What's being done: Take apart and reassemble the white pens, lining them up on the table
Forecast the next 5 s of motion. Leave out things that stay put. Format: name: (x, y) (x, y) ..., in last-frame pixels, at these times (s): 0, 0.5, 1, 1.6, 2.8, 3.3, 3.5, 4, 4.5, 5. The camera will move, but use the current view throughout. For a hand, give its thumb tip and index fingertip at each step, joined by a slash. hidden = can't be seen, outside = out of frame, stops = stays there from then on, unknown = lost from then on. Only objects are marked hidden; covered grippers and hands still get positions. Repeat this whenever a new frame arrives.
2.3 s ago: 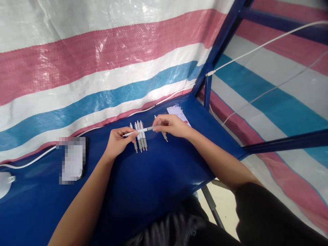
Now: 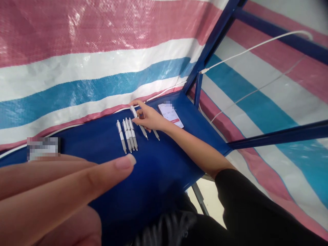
white pen with grey grip: (139, 122) (145, 121) (146, 120) (148, 121) (149, 126) stops
white pen with grey grip: (133, 134) (133, 134) (133, 134) (134, 128) (124, 123) (128, 122) (128, 121) (129, 118) (133, 127) (130, 127)
right hand: (135, 118)/(130, 105) (140, 121)/(135, 105) (141, 120)/(137, 101) (142, 121)/(139, 106) (141, 126)/(137, 111) (144, 120)/(138, 121) unknown

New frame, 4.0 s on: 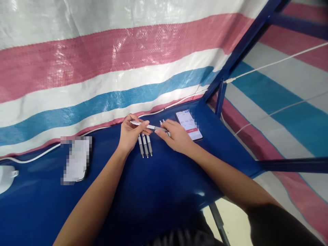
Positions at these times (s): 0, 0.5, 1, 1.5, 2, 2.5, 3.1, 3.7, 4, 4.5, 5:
white pen with grey grip: (148, 126) (150, 135) (148, 134) (149, 135) (149, 134) (144, 133) (148, 135) (149, 134) (149, 135) (148, 137) (145, 138)
left hand: (149, 122)/(137, 121) (148, 136)/(147, 137) (144, 137)/(145, 139) (145, 138)/(145, 139) (144, 136)/(143, 138) (142, 134)/(143, 133) (143, 137)/(145, 137) (144, 136)/(145, 134) (145, 137)/(145, 134) (145, 137)/(142, 134) (146, 138)/(137, 134)
right hand: (154, 127)/(161, 131) (155, 133)/(169, 143) (156, 132)/(158, 133) (156, 136)/(157, 129) (156, 131)/(158, 132) (164, 118)/(165, 116) (156, 132)/(157, 128) (156, 132)/(162, 133) (156, 132)/(161, 133) (156, 135)/(161, 137) (156, 139)/(160, 137)

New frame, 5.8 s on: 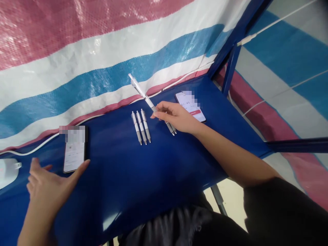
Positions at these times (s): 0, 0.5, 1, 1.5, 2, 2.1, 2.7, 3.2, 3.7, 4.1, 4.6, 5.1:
white pen with grey grip: (144, 96) (163, 107) (146, 117) (155, 107) (153, 110) (154, 112) (154, 117) (158, 119) (159, 121) (159, 116) (159, 119) (160, 121)
black smartphone with lit screen: (75, 149) (64, 157) (51, 165) stops
right hand: (153, 114)/(157, 115) (154, 125)/(152, 111) (152, 134)/(143, 109) (161, 126)/(148, 109) (153, 120)/(152, 107) (152, 121)/(153, 110) (157, 109)/(159, 109) (155, 122)/(151, 96) (155, 117)/(150, 98) (154, 111)/(154, 94) (154, 117)/(151, 98) (155, 118)/(152, 100)

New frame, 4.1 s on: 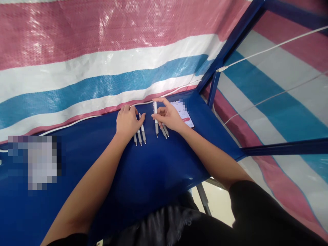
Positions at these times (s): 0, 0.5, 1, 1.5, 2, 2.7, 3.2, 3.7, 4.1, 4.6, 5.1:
white pen with grey grip: (156, 119) (156, 121) (157, 123) (157, 118) (154, 123) (160, 125) stops
white pen with grey grip: (142, 129) (142, 129) (142, 129) (142, 129) (142, 129) (140, 123) (146, 116) (144, 113) (145, 118) (149, 118) (151, 120)
left hand: (144, 114)/(137, 115) (144, 114)/(139, 115) (145, 114)/(139, 116) (146, 115)/(139, 118) (143, 115)/(138, 119) (141, 104)/(137, 113) (139, 100)/(136, 106) (137, 114)/(137, 110) (139, 118)/(140, 119) (144, 121)/(144, 117) (142, 120)/(143, 126)
right hand: (151, 115)/(152, 101) (151, 120)/(149, 103) (152, 121)/(150, 106) (153, 117)/(154, 103) (152, 120)/(147, 110) (154, 123)/(152, 118) (145, 122)/(152, 124) (153, 112)/(163, 125) (154, 118)/(168, 123) (154, 105)/(168, 119) (156, 107)/(169, 123)

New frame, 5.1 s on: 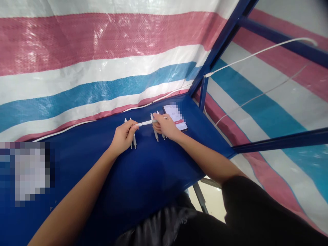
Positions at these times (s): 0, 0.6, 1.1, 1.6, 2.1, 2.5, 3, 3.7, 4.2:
left hand: (137, 124)/(138, 130) (135, 122)/(137, 128) (134, 121)/(136, 127) (140, 125)/(139, 127) (139, 125)/(140, 127) (139, 125)/(139, 127) (137, 123)/(137, 124) stops
right hand: (150, 111)/(163, 126) (150, 118)/(156, 119) (152, 116)/(158, 119) (156, 109)/(156, 106) (164, 99)/(165, 96) (154, 109)/(156, 106) (153, 109)/(164, 120) (152, 114)/(158, 122) (150, 116)/(157, 120)

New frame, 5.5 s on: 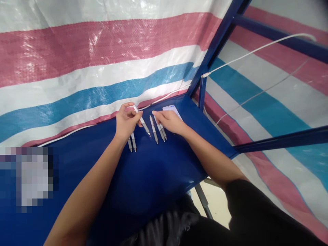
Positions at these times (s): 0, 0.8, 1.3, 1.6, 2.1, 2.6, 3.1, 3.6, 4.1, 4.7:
white pen with grey grip: (142, 121) (145, 128) (147, 127) (147, 126) (148, 127) (149, 127) (152, 124) stops
white pen with grey grip: (133, 138) (133, 138) (133, 138) (133, 138) (133, 138) (133, 138) (133, 138) (133, 136) (136, 122) (139, 123)
left hand: (144, 111)/(134, 105) (149, 118)/(145, 111) (149, 117)/(144, 110) (149, 118)/(144, 110) (150, 120)/(145, 111) (150, 121)/(146, 112) (149, 123)/(148, 115) (134, 126)/(128, 129) (138, 114)/(136, 113) (138, 118)/(138, 117)
right hand: (150, 111)/(159, 125) (154, 117)/(160, 122) (155, 119)/(160, 121) (155, 118)/(160, 120) (156, 117)/(160, 120) (147, 135)/(152, 132) (145, 140)/(147, 136) (141, 144)/(147, 141) (135, 130)/(149, 142) (143, 126)/(159, 134)

